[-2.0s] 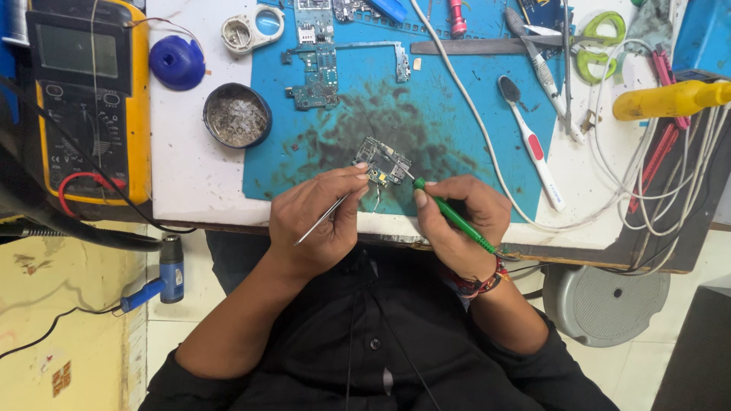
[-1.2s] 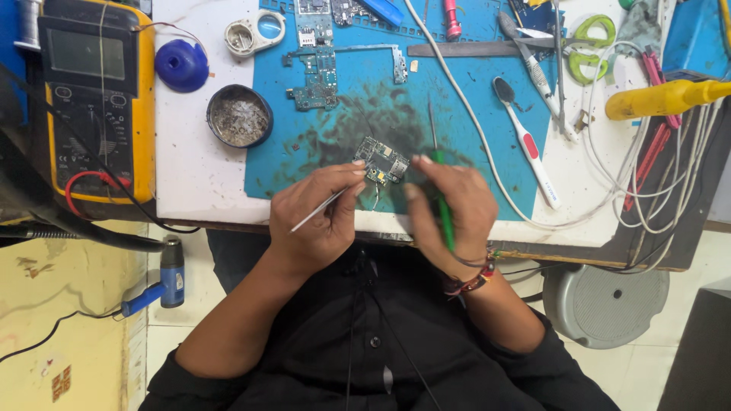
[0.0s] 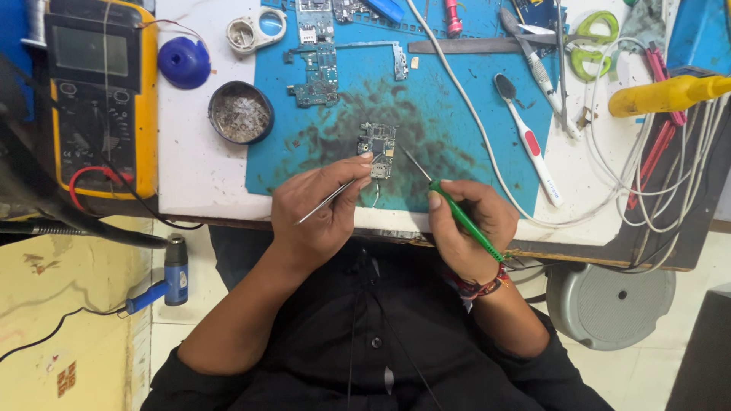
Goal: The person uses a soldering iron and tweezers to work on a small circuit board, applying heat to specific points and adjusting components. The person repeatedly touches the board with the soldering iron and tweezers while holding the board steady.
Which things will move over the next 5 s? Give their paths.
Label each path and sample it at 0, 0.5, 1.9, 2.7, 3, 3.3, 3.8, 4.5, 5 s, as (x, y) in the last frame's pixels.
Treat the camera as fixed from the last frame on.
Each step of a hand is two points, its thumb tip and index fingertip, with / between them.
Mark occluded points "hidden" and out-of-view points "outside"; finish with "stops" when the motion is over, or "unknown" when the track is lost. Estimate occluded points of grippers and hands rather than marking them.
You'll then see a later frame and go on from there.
green soldering iron: (451, 203) (461, 174) (454, 193) (456, 188) (456, 190) (462, 189) (461, 182) (458, 178) (458, 176)
metal tweezers: (336, 193) (349, 161) (349, 186) (352, 179) (355, 183) (357, 179) (358, 176) (353, 174) (342, 170)
small circuit board with wire: (376, 151) (390, 113) (386, 140) (389, 133) (392, 137) (396, 134) (395, 129) (391, 126) (389, 127)
left hand: (369, 179)/(368, 171) (383, 142)/(378, 136) (380, 169)/(375, 164) (384, 162)/(378, 156) (385, 165)/(380, 159) (388, 163)/(383, 157) (388, 159)/(383, 153) (384, 157)/(380, 149) (376, 153)/(371, 144)
right hand: (438, 195)/(448, 185) (445, 162)/(456, 158) (437, 183)/(447, 178) (438, 176)/(449, 171) (440, 179)/(449, 174) (448, 177)/(458, 174) (447, 170)/(456, 167) (442, 166)/(453, 161) (444, 167)/(455, 158)

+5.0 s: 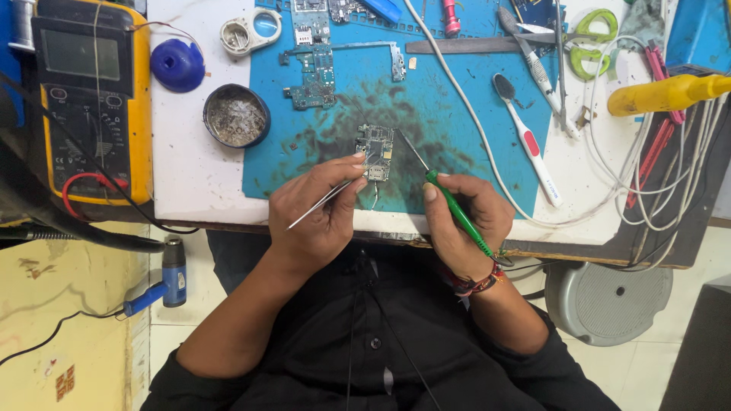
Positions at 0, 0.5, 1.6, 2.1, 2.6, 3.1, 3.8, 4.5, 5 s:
green soldering iron: (447, 196) (447, 202) (419, 214) (410, 219) stops
metal tweezers: (329, 196) (345, 216) (297, 187) stops
small circuit board with wire: (375, 152) (375, 154) (361, 133) stops
left hand: (363, 178)/(357, 170) (379, 202)/(372, 192) (332, 166)/(324, 160) (331, 165)/(322, 159) (329, 164)/(320, 158) (332, 167)/(323, 161) stops
right hand: (432, 187)/(443, 179) (433, 190)/(442, 185) (402, 204)/(416, 200) (393, 207)/(405, 203) (391, 207)/(403, 203) (391, 210)/(405, 205) stops

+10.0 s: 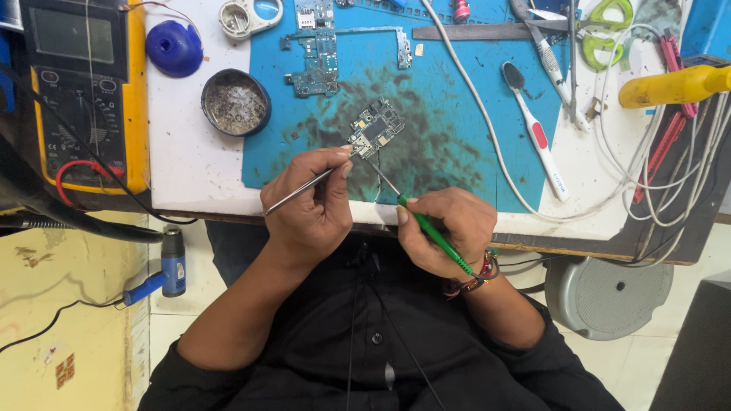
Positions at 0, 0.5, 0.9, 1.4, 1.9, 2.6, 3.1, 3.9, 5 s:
green soldering iron: (419, 217) (419, 218) (418, 218) (419, 218) (423, 221) (419, 217) (420, 216) (432, 210) (419, 139)
metal tweezers: (311, 183) (311, 183) (311, 182) (311, 183) (312, 184) (312, 184) (312, 183) (307, 183) (274, 147)
left hand: (346, 162)/(340, 153) (346, 163)/(340, 155) (347, 161)/(339, 156) (346, 163)/(340, 155) (347, 162)/(339, 154) (347, 163)/(341, 155) (346, 164)/(340, 156) (343, 162)/(334, 154) (306, 141)/(300, 128)
right hand: (403, 207)/(417, 202) (402, 207)/(415, 203) (402, 208)/(415, 204) (403, 208)/(416, 204) (406, 209)/(419, 204) (404, 206)/(417, 201) (404, 206)/(418, 202) (420, 199)/(431, 197) (383, 159)/(400, 99)

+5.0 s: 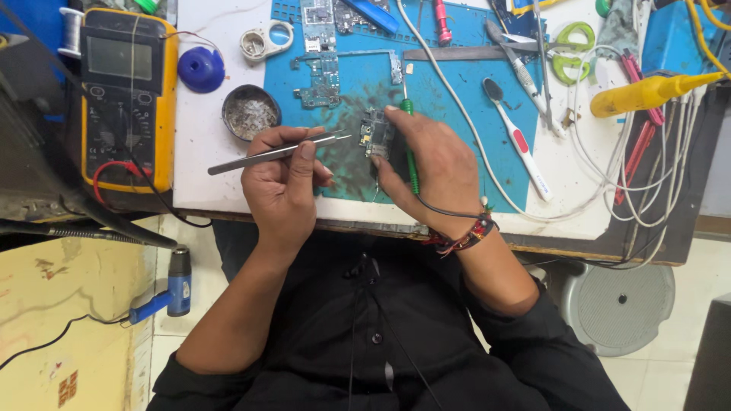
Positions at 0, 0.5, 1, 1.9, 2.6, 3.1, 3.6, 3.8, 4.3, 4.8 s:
green soldering iron: (409, 143) (415, 125) (403, 128) (440, 204) (436, 206) stops
metal tweezers: (280, 153) (299, 144) (308, 151) (323, 160) stops
left hand: (308, 147)/(303, 136) (335, 138)/(333, 124) (345, 143)/(343, 132) (357, 150)/(353, 143) stops
right hand: (377, 162)/(391, 108) (390, 155)/(397, 106) (387, 150)/(387, 112) (426, 197)/(436, 193) (422, 198)/(434, 192) (421, 197)/(431, 191) stops

